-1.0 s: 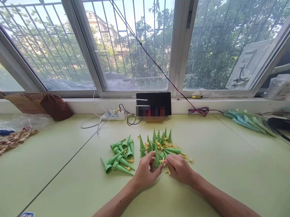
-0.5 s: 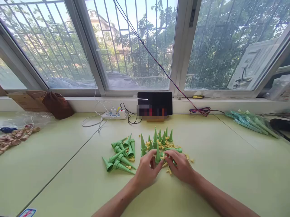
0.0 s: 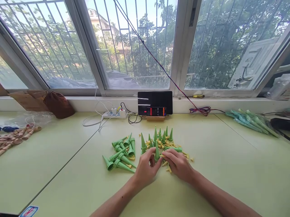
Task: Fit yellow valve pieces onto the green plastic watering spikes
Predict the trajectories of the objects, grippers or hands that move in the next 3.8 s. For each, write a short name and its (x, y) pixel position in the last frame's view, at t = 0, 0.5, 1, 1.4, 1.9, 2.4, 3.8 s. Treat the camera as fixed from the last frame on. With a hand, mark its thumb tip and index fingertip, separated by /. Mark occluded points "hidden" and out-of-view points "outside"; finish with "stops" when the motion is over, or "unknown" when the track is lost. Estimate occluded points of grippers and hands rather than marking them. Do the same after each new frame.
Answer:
right hand: (167, 157)/(161, 155) (166, 157)/(163, 158) (167, 157)/(167, 163) (167, 157)/(168, 164) (165, 159)/(164, 158) (166, 158)/(167, 163) (168, 156)/(163, 155)

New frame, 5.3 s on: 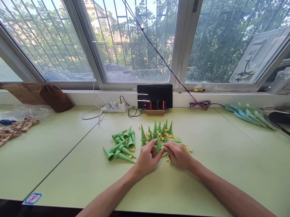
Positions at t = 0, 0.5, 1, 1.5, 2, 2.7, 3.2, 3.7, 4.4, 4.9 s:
left hand: (163, 150)/(160, 142) (162, 150)/(159, 143) (163, 152)/(160, 144) (162, 150)/(160, 144) (162, 149)/(160, 140) (163, 155)/(163, 143) (162, 153)/(163, 141) (162, 153)/(167, 143) (161, 149)/(160, 139) (163, 151)/(161, 141)
right hand: (166, 148)/(164, 150) (166, 147)/(164, 150) (167, 148)/(169, 155) (166, 148)/(165, 152) (165, 149)/(162, 148) (167, 148)/(166, 152) (167, 146)/(164, 147) (168, 146)/(165, 147) (166, 146)/(163, 142) (166, 146)/(164, 147)

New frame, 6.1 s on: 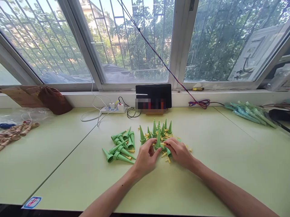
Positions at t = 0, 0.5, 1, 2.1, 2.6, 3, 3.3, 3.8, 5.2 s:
green plastic watering spike: (158, 142) (159, 143) (160, 145) (161, 145) (162, 150) (163, 150) (162, 150) stops
left hand: (160, 148)/(158, 142) (162, 150)/(158, 143) (163, 152)/(160, 145) (159, 143)/(158, 139) (163, 147)/(160, 143) (163, 148)/(159, 144) (163, 149)/(159, 143) (163, 150)/(159, 143) (159, 141)/(162, 163)
right hand: (167, 145)/(164, 146) (168, 145)/(166, 148) (168, 145)/(167, 150) (170, 144)/(168, 148) (168, 145)/(167, 149) (169, 145)/(169, 151) (169, 145)/(172, 153) stops

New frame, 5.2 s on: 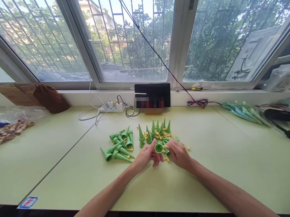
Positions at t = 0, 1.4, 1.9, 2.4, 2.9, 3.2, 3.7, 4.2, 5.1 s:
left hand: (157, 140)/(160, 162) (160, 150)/(164, 148) (156, 149)/(163, 141) (156, 141)/(158, 156) (162, 148)/(158, 159) (162, 150)/(162, 156) (159, 148)/(162, 144) (156, 139)/(157, 156) (164, 151)/(158, 161)

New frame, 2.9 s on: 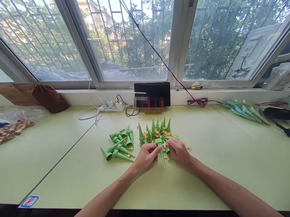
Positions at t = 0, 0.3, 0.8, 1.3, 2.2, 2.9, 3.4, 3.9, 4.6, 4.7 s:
green plastic watering spike: (161, 149) (160, 147) (159, 144) (159, 145) (159, 144) (159, 145) (159, 146) (159, 146) (158, 142) (159, 142)
left hand: (162, 146)/(158, 157) (162, 149)/(162, 155) (159, 147)/(162, 143) (156, 138)/(157, 155) (164, 150)/(158, 160) (162, 150)/(162, 151) (160, 149)/(163, 145) (159, 148)/(162, 139) (161, 146)/(161, 148) (161, 145)/(161, 145)

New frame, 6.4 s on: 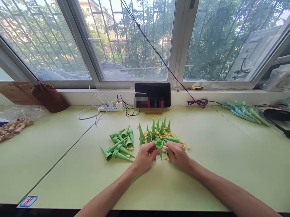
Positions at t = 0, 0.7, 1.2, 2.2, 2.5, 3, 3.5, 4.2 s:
left hand: (161, 149)/(158, 154) (162, 144)/(160, 142) (159, 141)/(163, 163) (161, 149)/(161, 157) (161, 151)/(158, 158) (161, 153)/(163, 154) (161, 146)/(161, 154) (161, 145)/(161, 155)

